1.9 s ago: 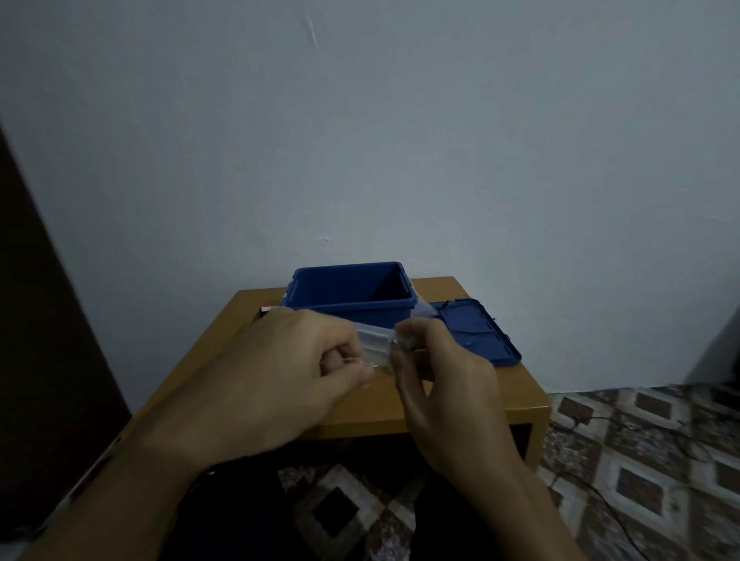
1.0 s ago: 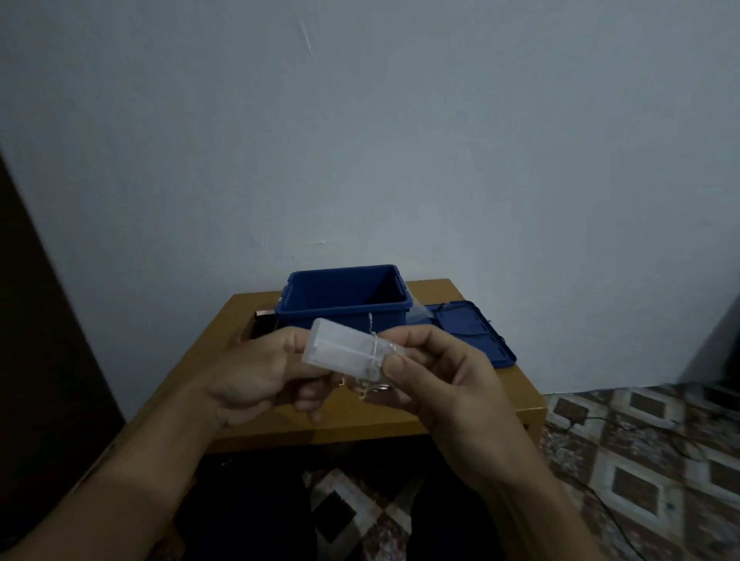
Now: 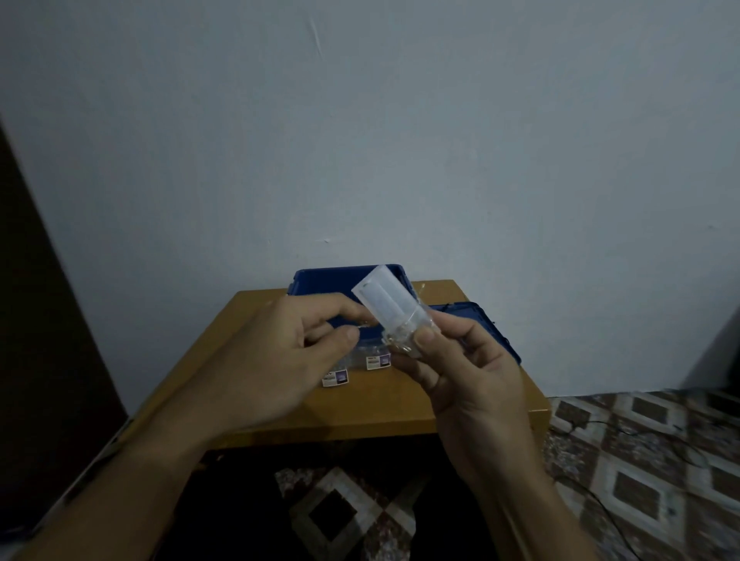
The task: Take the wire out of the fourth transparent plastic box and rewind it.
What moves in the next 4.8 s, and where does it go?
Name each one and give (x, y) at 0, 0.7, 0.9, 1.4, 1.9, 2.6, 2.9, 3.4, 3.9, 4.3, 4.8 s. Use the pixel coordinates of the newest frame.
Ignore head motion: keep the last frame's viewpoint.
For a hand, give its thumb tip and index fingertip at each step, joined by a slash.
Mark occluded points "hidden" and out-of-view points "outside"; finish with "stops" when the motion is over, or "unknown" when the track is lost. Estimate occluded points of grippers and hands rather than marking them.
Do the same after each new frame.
clear plastic battery box with string-light wire: (397, 309) (404, 324) (407, 325) (409, 333) (441, 321) (408, 365) (424, 341) (427, 313) (427, 325) (427, 325) (434, 316)
left hand: (354, 322)/(383, 316) (399, 333)/(406, 345) (400, 334)/(410, 347) (405, 343)/(415, 358) (403, 365)/(421, 367) (412, 319)/(411, 327) (420, 342)/(440, 344) (410, 320)/(415, 346) (420, 330)/(423, 359) (423, 328)/(405, 384) (409, 341)/(431, 349)
right hand: (425, 337)/(418, 320) (420, 341)/(417, 302) (424, 342)/(415, 303) (425, 348)/(419, 327) (459, 333)/(452, 309) (435, 367)/(422, 339) (455, 353)/(439, 323) (452, 331)/(440, 292) (446, 340)/(437, 320) (450, 339)/(436, 317) (461, 329)/(457, 294)

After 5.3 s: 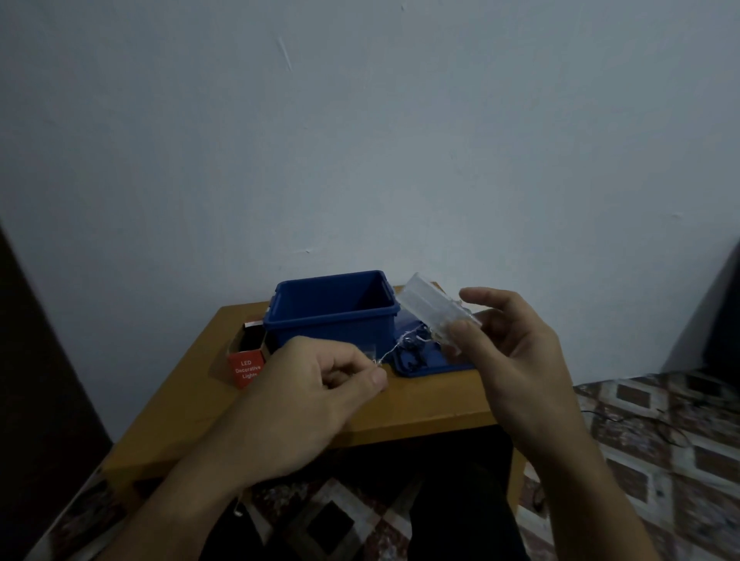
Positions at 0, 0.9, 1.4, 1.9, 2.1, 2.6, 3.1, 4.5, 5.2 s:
clear plastic battery box with string-light wire: (439, 311) (385, 375) (400, 318) (405, 327) (403, 329) (409, 323) (429, 319) (404, 321) (402, 331)
left hand: (388, 365)/(390, 390) (386, 337)/(387, 352) (392, 326)/(391, 361) (397, 327)/(395, 364) (391, 336)/(397, 367) (382, 343)/(402, 348) (387, 344)/(381, 377) (385, 343)/(382, 357) (383, 333)/(400, 344)
right hand: (456, 322)/(458, 298) (420, 382)/(409, 368) (429, 337)/(424, 319) (425, 342)/(414, 315) (424, 342)/(414, 323) (432, 335)/(422, 315) (445, 330)/(438, 310) (433, 339)/(415, 312) (422, 348)/(408, 318)

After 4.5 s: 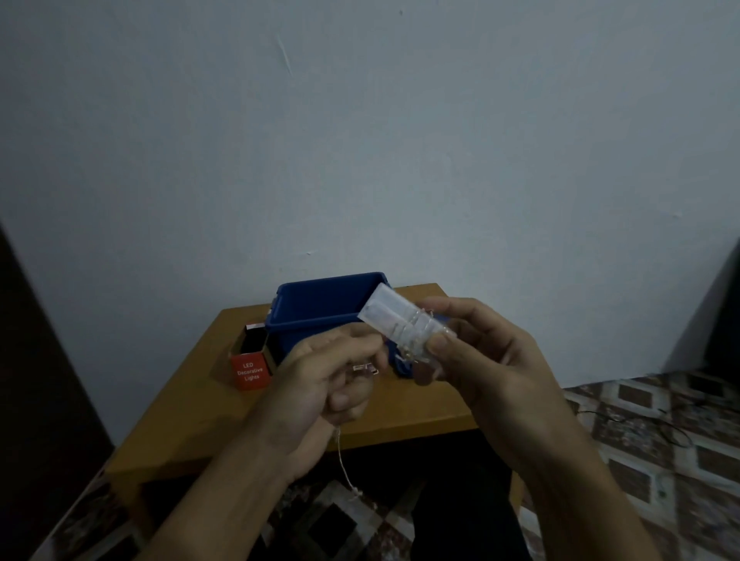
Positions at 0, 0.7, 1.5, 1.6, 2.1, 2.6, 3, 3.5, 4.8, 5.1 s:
clear plastic battery box with string-light wire: (405, 323) (403, 333) (423, 316) (425, 315) (403, 347) (395, 366) (410, 330) (404, 327) (419, 324) (445, 312)
left hand: (386, 344)/(384, 358) (384, 334)/(401, 345) (371, 345)/(397, 346) (375, 354)/(394, 369) (384, 323)/(386, 345) (378, 342)/(379, 342) (389, 341)/(394, 339) (378, 318)/(378, 369) (387, 321)/(403, 347) (369, 349)/(391, 355)
right hand: (434, 340)/(416, 313) (423, 349)/(409, 319) (442, 331)/(428, 302) (444, 329)/(431, 302) (421, 353)/(404, 335) (425, 373)/(404, 335) (435, 340)/(419, 309) (424, 344)/(408, 298) (439, 336)/(423, 303) (463, 324)/(451, 292)

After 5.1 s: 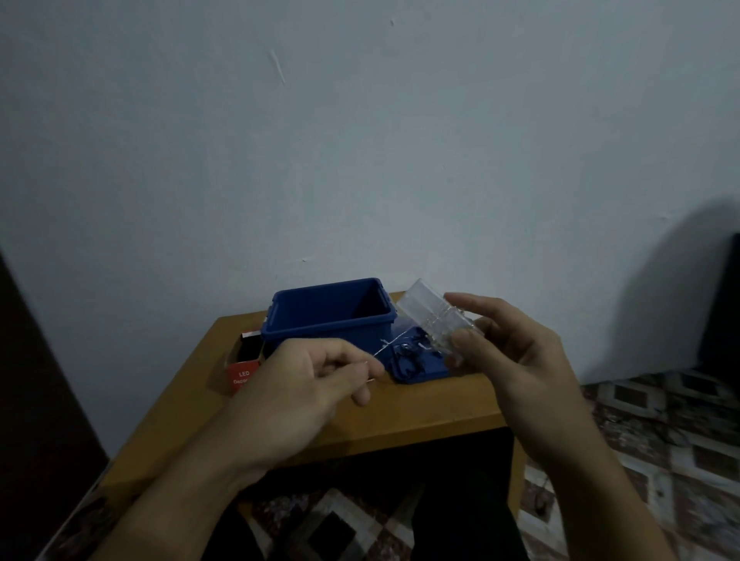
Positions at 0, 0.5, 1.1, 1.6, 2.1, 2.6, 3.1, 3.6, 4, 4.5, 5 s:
clear plastic battery box with string-light wire: (438, 318) (395, 381) (403, 364) (392, 344) (398, 347) (404, 339) (403, 354) (388, 397) (376, 397) (377, 391) (382, 384)
left hand: (364, 357)/(386, 362) (393, 331)/(387, 362) (387, 386)/(393, 367) (364, 338)/(359, 392) (380, 339)/(366, 397) (372, 351)/(390, 365) (377, 337)/(372, 364) (375, 351)/(371, 363) (377, 377)/(362, 372) (355, 354)/(372, 356) (367, 381)/(373, 370)
right hand: (457, 330)/(444, 299) (414, 380)/(390, 360) (432, 370)/(406, 345) (414, 354)/(398, 322) (421, 363)/(401, 326) (426, 352)/(409, 320) (417, 362)/(398, 334) (417, 397)/(385, 370) (402, 399)/(364, 360) (397, 384)/(356, 361) (396, 386)/(364, 354)

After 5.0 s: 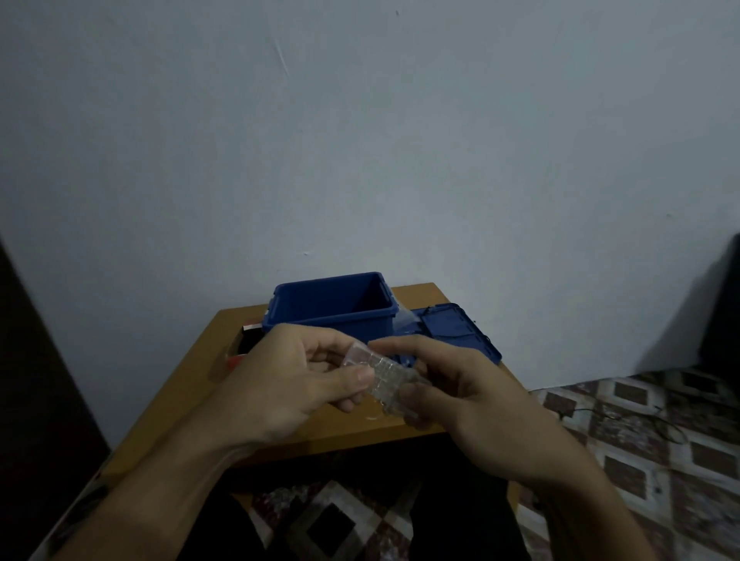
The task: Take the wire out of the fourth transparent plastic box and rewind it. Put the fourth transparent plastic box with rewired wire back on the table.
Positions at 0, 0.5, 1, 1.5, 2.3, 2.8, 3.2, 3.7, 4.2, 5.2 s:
clear plastic battery box with string-light wire: (385, 377) (397, 377) (417, 355) (435, 313) (434, 297) (449, 281) (398, 357) (365, 355) (344, 355) (345, 380)
small clear plastic bag with purple label: (405, 318) (405, 318) (405, 318) (405, 318) (415, 292) (403, 269) (349, 357) (343, 380) stops
left hand: (370, 374)/(375, 363) (386, 374)/(399, 360) (421, 347)/(427, 348) (407, 266)/(408, 274) (414, 277)/(407, 282) (396, 261)/(394, 254) (342, 365)/(343, 341) (330, 394)/(334, 369) (331, 398)/(337, 376) (330, 394)/(333, 365)
right hand: (398, 379)/(367, 346) (402, 378)/(384, 350) (414, 352)/(412, 343) (433, 313)/(433, 313) (434, 298)/(430, 295) (451, 278)/(448, 273) (403, 352)/(397, 347) (366, 357)/(362, 347) (346, 357)/(341, 346) (343, 383)/(334, 371)

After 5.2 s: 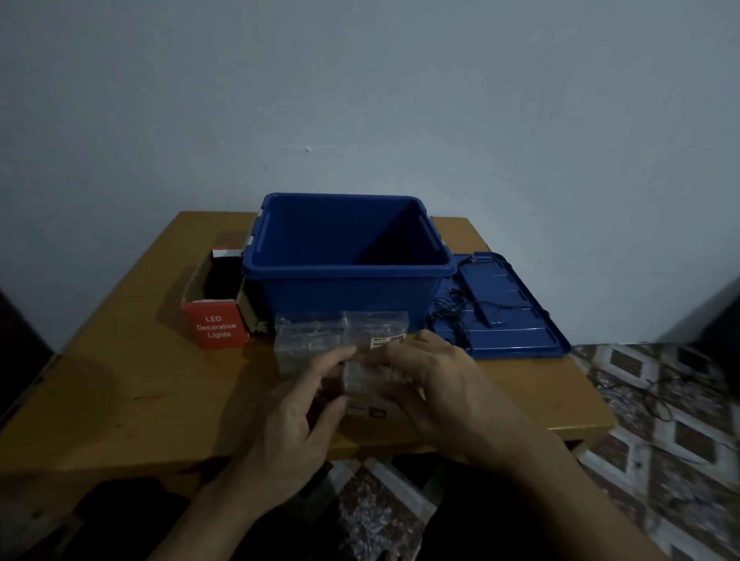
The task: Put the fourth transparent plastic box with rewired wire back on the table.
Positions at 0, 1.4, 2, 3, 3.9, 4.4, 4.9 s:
clear plastic battery box with string-light wire: (377, 379) (371, 402) (373, 403) (368, 404) (363, 404) (390, 389) (384, 352)
small clear plastic bag with purple label: (376, 397) (372, 400) (372, 399) (365, 400) (361, 402) (389, 385) (384, 349)
left hand: (347, 391)/(356, 348) (349, 402)/(359, 389) (354, 403)/(350, 373) (343, 380)/(343, 372) (343, 383)/(345, 383) (358, 367)/(345, 406) (360, 356)/(370, 375)
right hand: (375, 386)/(359, 360) (394, 404)/(389, 394) (412, 375)/(407, 375) (406, 385)/(394, 377) (389, 390)/(391, 387) (420, 376)/(417, 362) (413, 334)/(419, 324)

